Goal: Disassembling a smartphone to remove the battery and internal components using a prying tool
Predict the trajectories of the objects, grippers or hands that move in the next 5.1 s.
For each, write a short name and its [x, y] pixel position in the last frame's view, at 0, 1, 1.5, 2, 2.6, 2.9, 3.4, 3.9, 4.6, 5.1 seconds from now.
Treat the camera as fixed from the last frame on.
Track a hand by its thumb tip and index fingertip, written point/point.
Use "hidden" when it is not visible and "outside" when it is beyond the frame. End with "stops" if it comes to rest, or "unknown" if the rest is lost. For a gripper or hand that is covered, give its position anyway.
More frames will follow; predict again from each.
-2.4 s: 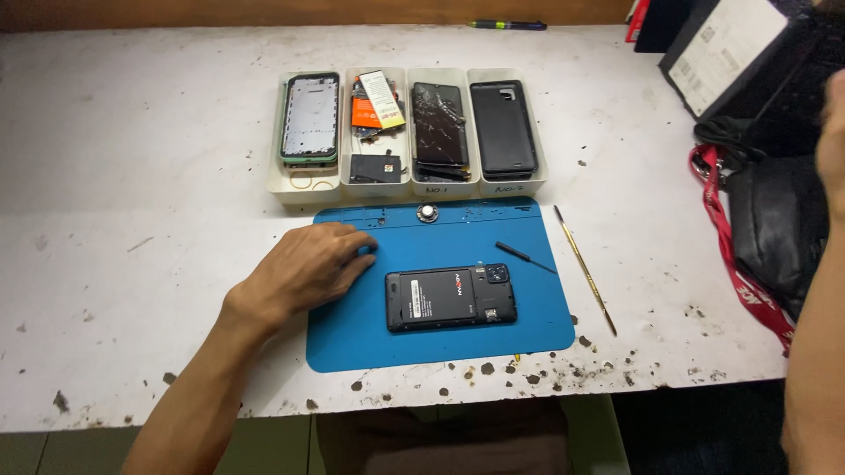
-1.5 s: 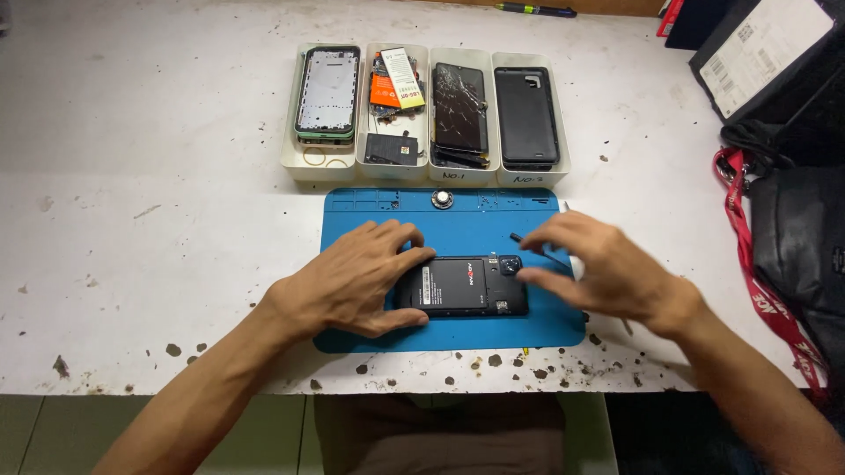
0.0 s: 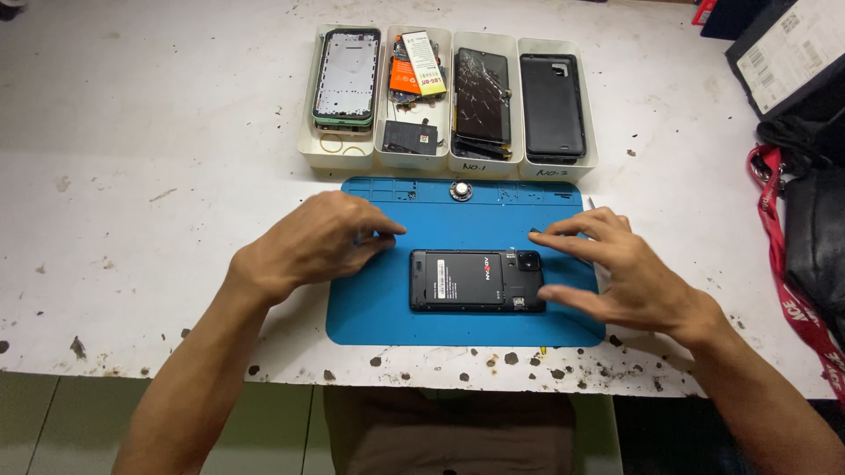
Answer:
left hand: [393, 251]/[401, 241] [424, 272]/[429, 250] [427, 252]/[432, 248] [425, 224]/[430, 227] [442, 248]/[443, 248] [412, 207]/[378, 231] [452, 294]/[447, 252] [402, 291]/[413, 256] [468, 303]/[458, 251] [454, 324]/[457, 235]
right hand: [544, 290]/[534, 247] [517, 315]/[521, 246] [518, 315]/[522, 245] [518, 314]/[521, 244] [514, 313]/[519, 248] [514, 310]/[518, 249] [476, 305]/[478, 255] [548, 315]/[541, 261] [520, 319]/[528, 250] [503, 221]/[493, 200]

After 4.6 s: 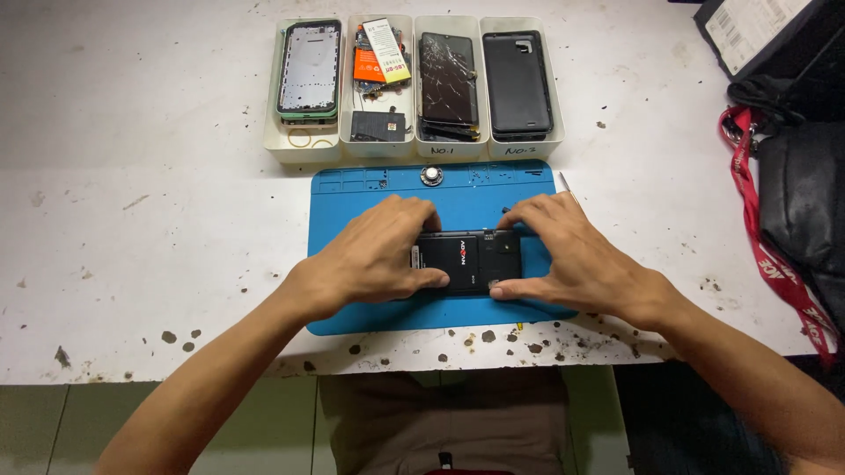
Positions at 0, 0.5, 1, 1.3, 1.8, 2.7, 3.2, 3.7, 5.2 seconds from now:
black smartphone without back cover: [457, 263] [449, 255] [433, 261] [437, 262] [439, 264] [444, 259] stops
thin brass prying tool: [566, 187] [566, 187] [566, 187] [566, 187] [566, 187] [583, 228] [604, 221] [533, 222] [520, 260]
left hand: [442, 286]/[431, 236] [427, 306]/[427, 218] [414, 333]/[402, 255] [413, 333]/[407, 261] [424, 342]/[416, 236] [429, 339]/[412, 284] [438, 324]/[422, 286] [386, 297]/[381, 300] [436, 324]/[421, 274]
right hand: [496, 297]/[500, 229] [472, 201]/[462, 181] [421, 203]/[423, 181] [430, 203]/[430, 185] [447, 220]/[446, 186] [591, 253]/[606, 237] [623, 238]/[608, 225] [510, 242]/[501, 222] [517, 288]/[503, 294]

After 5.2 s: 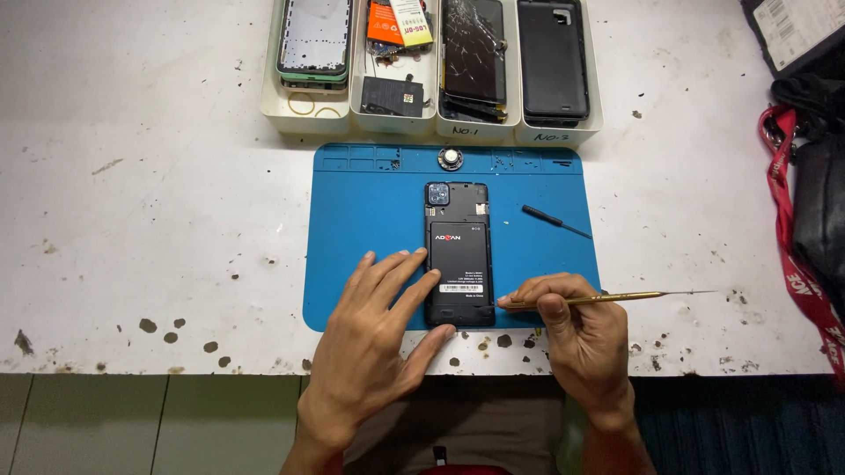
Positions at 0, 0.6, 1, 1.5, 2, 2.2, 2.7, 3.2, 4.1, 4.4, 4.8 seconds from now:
black Advan phone battery: [459, 261] [459, 261] [459, 261] [459, 261] [459, 261] [459, 261] [459, 261] [461, 261] [459, 246] stops
thin brass prying tool: [601, 298] [601, 308] [573, 385] [551, 405] [530, 409] [519, 406] [508, 409] [506, 409] [501, 410] [513, 412] [570, 420]
left hand: [450, 328]/[437, 272] [452, 328]/[437, 271] [452, 329]/[438, 271] [450, 327]/[435, 268] [451, 327]/[434, 267] [451, 325]/[434, 269] [454, 308]/[445, 261] [459, 302]/[463, 272] [459, 287]/[451, 300] [475, 302]/[489, 289] [473, 292]/[504, 287]
right hand: [546, 298]/[525, 300] [535, 303]/[519, 302] [504, 353]/[501, 336] [490, 370]/[490, 343] [482, 379]/[485, 350] [477, 383]/[481, 352] [469, 386]/[471, 356] [465, 389]/[469, 357] [459, 391]/[469, 361] [464, 386]/[474, 358] [488, 371]/[486, 335]

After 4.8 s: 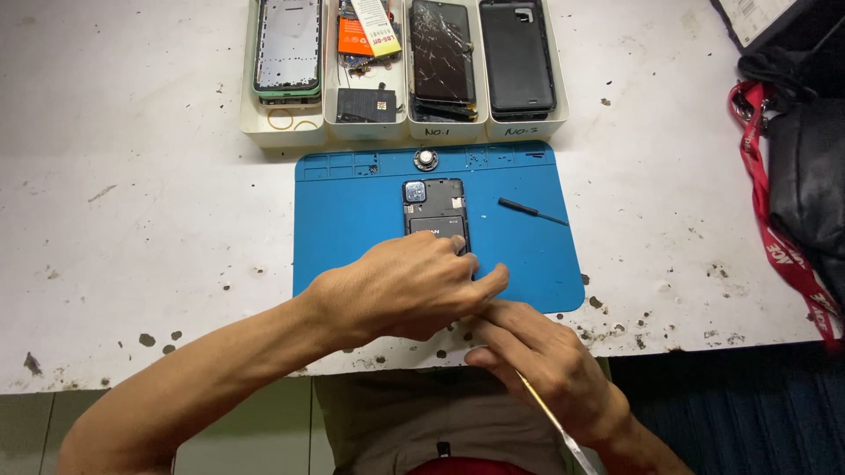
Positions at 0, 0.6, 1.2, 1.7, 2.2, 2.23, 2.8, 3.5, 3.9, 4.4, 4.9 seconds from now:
black Advan phone battery: [438, 235] [438, 231] [436, 234] [438, 249] [439, 252] [439, 252] [439, 252] [434, 252] [437, 252] [438, 256] [438, 260]
thin brass prying tool: [531, 391] [515, 384] [592, 377] [569, 210] [568, 213] [568, 213] [551, 188] stops
left hand: [454, 284]/[483, 277] [442, 290]/[477, 271] [434, 281]/[472, 275] [443, 292]/[467, 287] [443, 293]/[461, 294] [444, 292]/[460, 295] [446, 293]/[453, 297] [435, 292]/[423, 292] [420, 295]/[430, 250] [420, 297]/[428, 262] [418, 299]/[420, 276]
right hand: [468, 357]/[464, 323] [469, 346]/[466, 312] [535, 349]/[511, 331] [577, 220]/[584, 217] [570, 219]/[569, 206] [570, 220]/[569, 206] [507, 282]/[502, 218] [452, 294]/[440, 233] [448, 297]/[444, 234] [449, 298]/[446, 239] [454, 296]/[442, 243]

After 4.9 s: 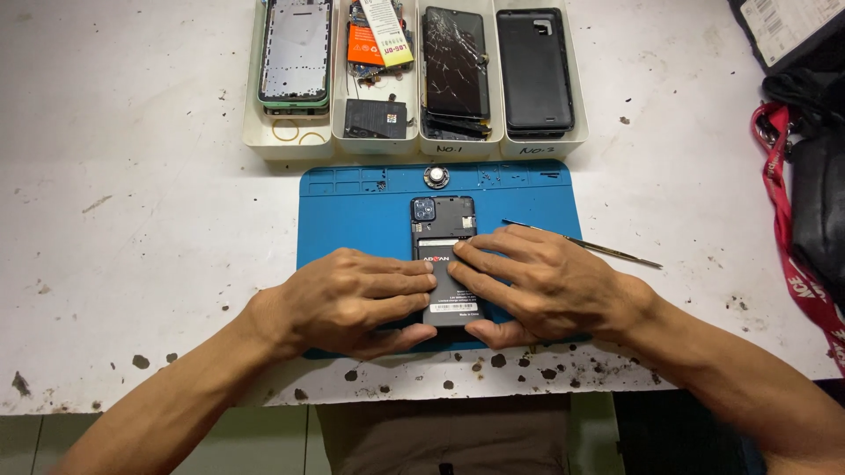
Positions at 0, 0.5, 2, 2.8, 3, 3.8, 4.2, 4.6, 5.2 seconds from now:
black Advan phone battery: [450, 289] [453, 283] [460, 241] [473, 258] [466, 252] [467, 243] [488, 225] [468, 246] [486, 241]
left hand: [429, 332]/[431, 306] [428, 312]/[433, 298] [425, 256]/[433, 252] [459, 239]/[445, 263] [454, 245]/[448, 253] [433, 225]/[450, 223] [412, 202]/[441, 198] [452, 267]/[440, 266] [419, 244]/[430, 170]
right hand: [466, 329]/[455, 271] [473, 295]/[459, 273] [458, 251]/[450, 239] [461, 260]/[476, 262] [475, 232]/[477, 266] [487, 255]/[483, 258] [518, 239]/[507, 229] [470, 256]/[464, 238] [503, 239]/[498, 227]

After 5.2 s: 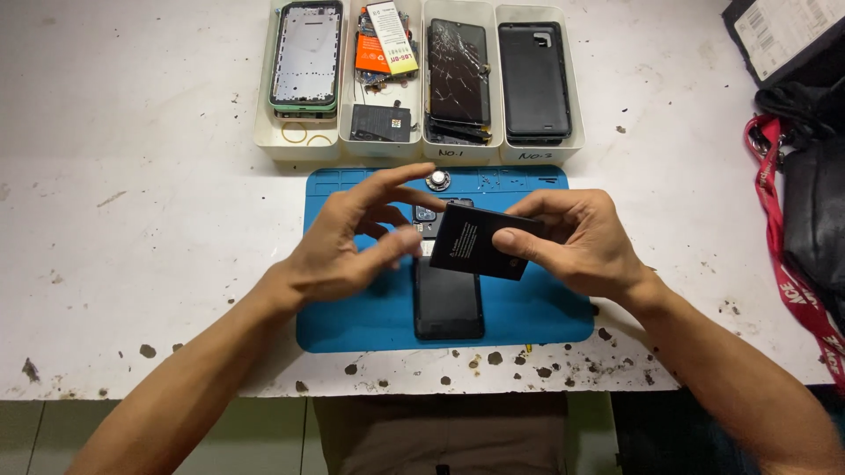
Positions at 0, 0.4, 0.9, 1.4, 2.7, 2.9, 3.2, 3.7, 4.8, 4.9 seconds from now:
black Advan phone battery: [485, 241] [473, 260] [473, 259] [474, 256] [449, 228] [458, 241] [468, 237] [453, 245] [456, 235] [455, 246]
left hand: [420, 242]/[432, 171] [431, 235]/[450, 215] [410, 193]/[412, 242] [408, 201]/[426, 228] [411, 233]/[426, 241] [422, 242]/[437, 254] [449, 281]/[443, 177] [420, 223]/[439, 200] [442, 248]/[446, 185] [439, 242]/[454, 193]
right hand: [501, 240]/[497, 228] [485, 255]/[477, 243] [483, 251]/[476, 242] [484, 251]/[479, 240] [514, 243]/[511, 196] [486, 273]/[476, 212] [495, 230]/[484, 207] [484, 240]/[467, 216] [472, 274]/[469, 187] [468, 285]/[462, 185]

